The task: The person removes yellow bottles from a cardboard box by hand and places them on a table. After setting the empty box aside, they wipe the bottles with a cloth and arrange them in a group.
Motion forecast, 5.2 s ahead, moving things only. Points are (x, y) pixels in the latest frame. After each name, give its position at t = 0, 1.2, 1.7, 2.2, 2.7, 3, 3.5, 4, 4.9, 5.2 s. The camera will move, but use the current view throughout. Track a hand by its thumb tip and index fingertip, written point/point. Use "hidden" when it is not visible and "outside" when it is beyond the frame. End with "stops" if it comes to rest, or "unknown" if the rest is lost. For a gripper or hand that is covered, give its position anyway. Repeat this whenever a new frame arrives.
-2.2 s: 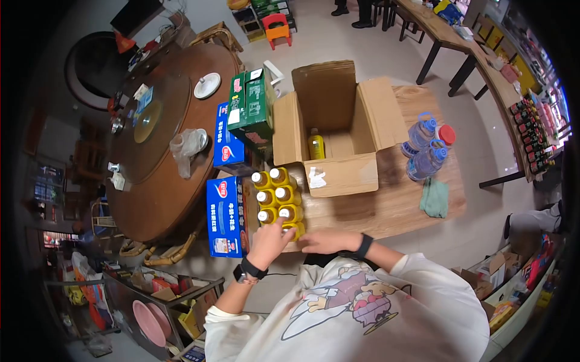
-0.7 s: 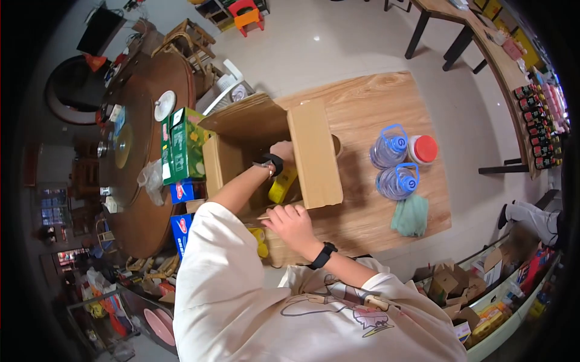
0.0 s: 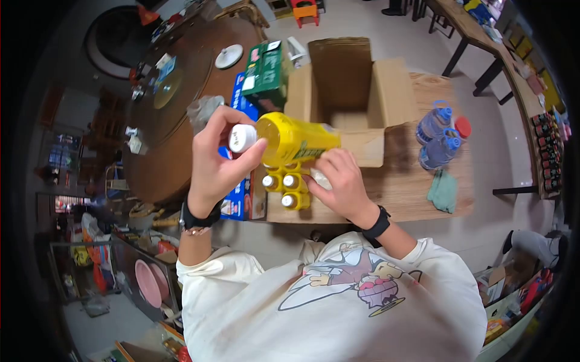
open cardboard box: (346, 101) (343, 102) (368, 130) (212, 199) (152, 184) (152, 158) (161, 138) (162, 144) stops
yellow bottle with white cap: (288, 139) (277, 202) stops
left hand: (264, 143)/(249, 131) (272, 210)/(271, 197) (236, 211)/(233, 203) (182, 241)/(185, 241) (160, 217)/(164, 215) (149, 178)/(155, 177) (145, 156)/(149, 159) (184, 195)/(177, 185) (294, 220)/(277, 212) (302, 208)/(278, 211)
right hand: (309, 180)/(314, 167) (377, 109)/(386, 108) (423, 172)/(436, 160) (251, 240)/(252, 223) (276, 217)/(278, 199) (283, 207)/(286, 190) (290, 208)/(294, 195) (253, 298)/(256, 290) (361, 345)/(343, 328) (430, 201)/(447, 190)

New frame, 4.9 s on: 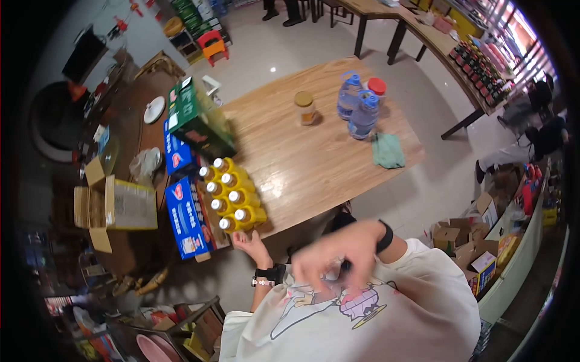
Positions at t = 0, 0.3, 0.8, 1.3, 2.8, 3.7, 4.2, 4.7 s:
green cloth: (388, 150) (388, 150) (387, 147) (336, 144) (316, 167) (321, 161) (331, 170) (353, 153)
yellow bottle with white cap: (251, 216) (251, 216) (250, 214) (292, 189) (314, 178) (327, 172) (309, 156) (277, 147)
left hand: (253, 232)/(235, 231) (257, 219)/(236, 230) (258, 210)/(243, 218) (303, 194)/(286, 191) (328, 182)/(311, 177) (325, 177)/(320, 167) (317, 160)/(300, 153) (288, 149)/(269, 151)
right hand: (357, 302)/(327, 293) (376, 164)/(387, 147) (380, 158)/(382, 145) (352, 144)/(346, 148) (319, 161)/(314, 164) (328, 153)/(314, 163) (334, 154)/(324, 157) (366, 142)/(351, 142)

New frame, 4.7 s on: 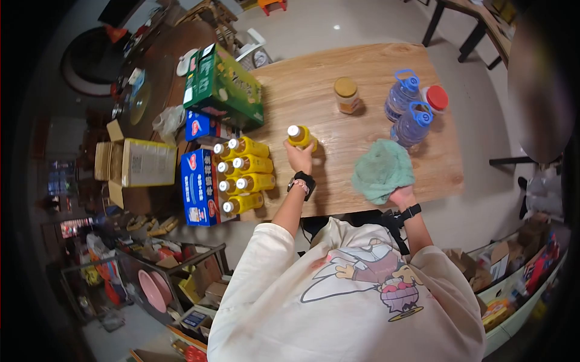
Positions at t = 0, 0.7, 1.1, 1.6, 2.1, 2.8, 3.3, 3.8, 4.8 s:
green cloth: (382, 170) (386, 163) (329, 181) (367, 147) (394, 164) (372, 197) (364, 204) (360, 207) (367, 181)
yellow bottle with white cap: (256, 183) (262, 180) (334, 182) (382, 179) (380, 173) (363, 179) (359, 181) (348, 177) (304, 157)
left hand: (313, 142)/(293, 139) (272, 181)/(251, 181) (355, 186)/(347, 171) (390, 196)/(376, 168) (392, 202)/(376, 178) (372, 200)/(366, 165) (347, 184)/(358, 170) (351, 182)/(351, 162) (277, 195)/(258, 202)
right hand: (401, 163)/(385, 157) (405, 155)/(392, 147) (332, 177)/(338, 158) (383, 156)/(370, 157) (395, 160)/(377, 158) (375, 170)/(361, 171) (370, 177)/(356, 183) (360, 192)/(348, 193) (404, 153)/(366, 154)

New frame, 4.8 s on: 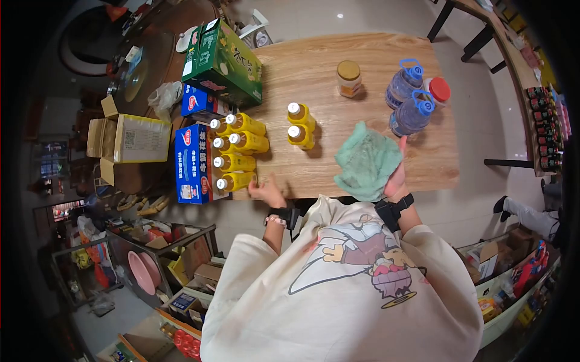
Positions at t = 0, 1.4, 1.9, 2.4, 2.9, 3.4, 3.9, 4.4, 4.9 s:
green cloth: (367, 163) (385, 141) (391, 142) (380, 167) (367, 175) (365, 186) (359, 188) (383, 160) (384, 161)
yellow bottle with white cap: (236, 181) (358, 161) (383, 163) (370, 160) (365, 167) (351, 166) (340, 177) (303, 164) (306, 156)
left hand: (271, 174)/(252, 180) (362, 177)/(349, 153) (384, 179)/(381, 152) (376, 191)/(370, 144) (369, 185)/(368, 148) (349, 178)/(358, 155) (339, 183)/(343, 165) (313, 170)/(297, 157) (298, 173)/(283, 155)
right hand: (405, 138)/(368, 135) (405, 131)/(389, 130) (388, 141)/(369, 139) (383, 153)/(368, 151) (374, 158)/(364, 158) (360, 174)/(350, 176) (351, 196)/(346, 193) (403, 146)/(381, 146) (412, 152)/(391, 145)

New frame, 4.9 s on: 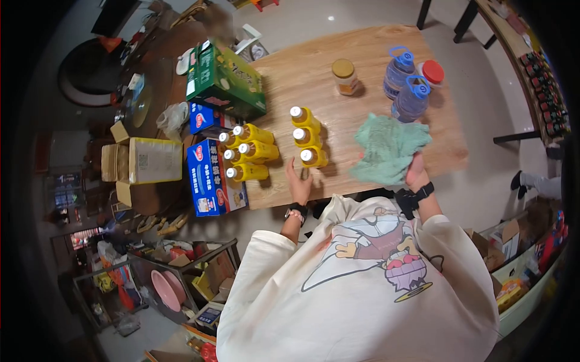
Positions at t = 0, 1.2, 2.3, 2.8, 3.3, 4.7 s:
green cloth: (389, 149) (370, 149) (399, 151) (388, 164) (383, 166) (400, 154)
yellow bottle with white cap: (247, 172) (357, 168) (396, 142) (385, 153) (376, 156) (338, 126)
left hand: (310, 174)/(292, 159) (359, 186)/(348, 157) (393, 184)/(389, 128) (384, 185)/(372, 143) (364, 178)/(361, 145) (348, 132)/(349, 131)
right hand: (415, 136)/(393, 132) (366, 154)/(365, 142) (403, 137)/(385, 137) (387, 151)/(378, 150) (379, 160)/(369, 161) (417, 137)/(390, 135)

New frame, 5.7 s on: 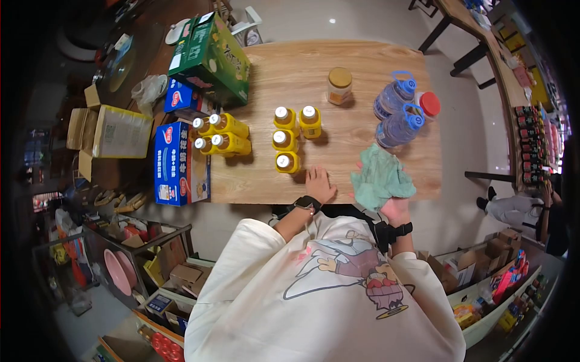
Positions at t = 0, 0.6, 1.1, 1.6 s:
green cloth: (382, 177) (382, 173) (362, 185) (368, 168)
yellow bottle with white cap: (231, 144) (231, 144) (234, 143) (264, 170)
left hand: (333, 186)/(321, 168) (242, 173)/(228, 171) (241, 139)/(218, 146) (271, 183)/(251, 149)
right hand: (403, 165)/(374, 155) (405, 164)/(377, 151) (383, 172)/(353, 166) (394, 165)/(369, 148)

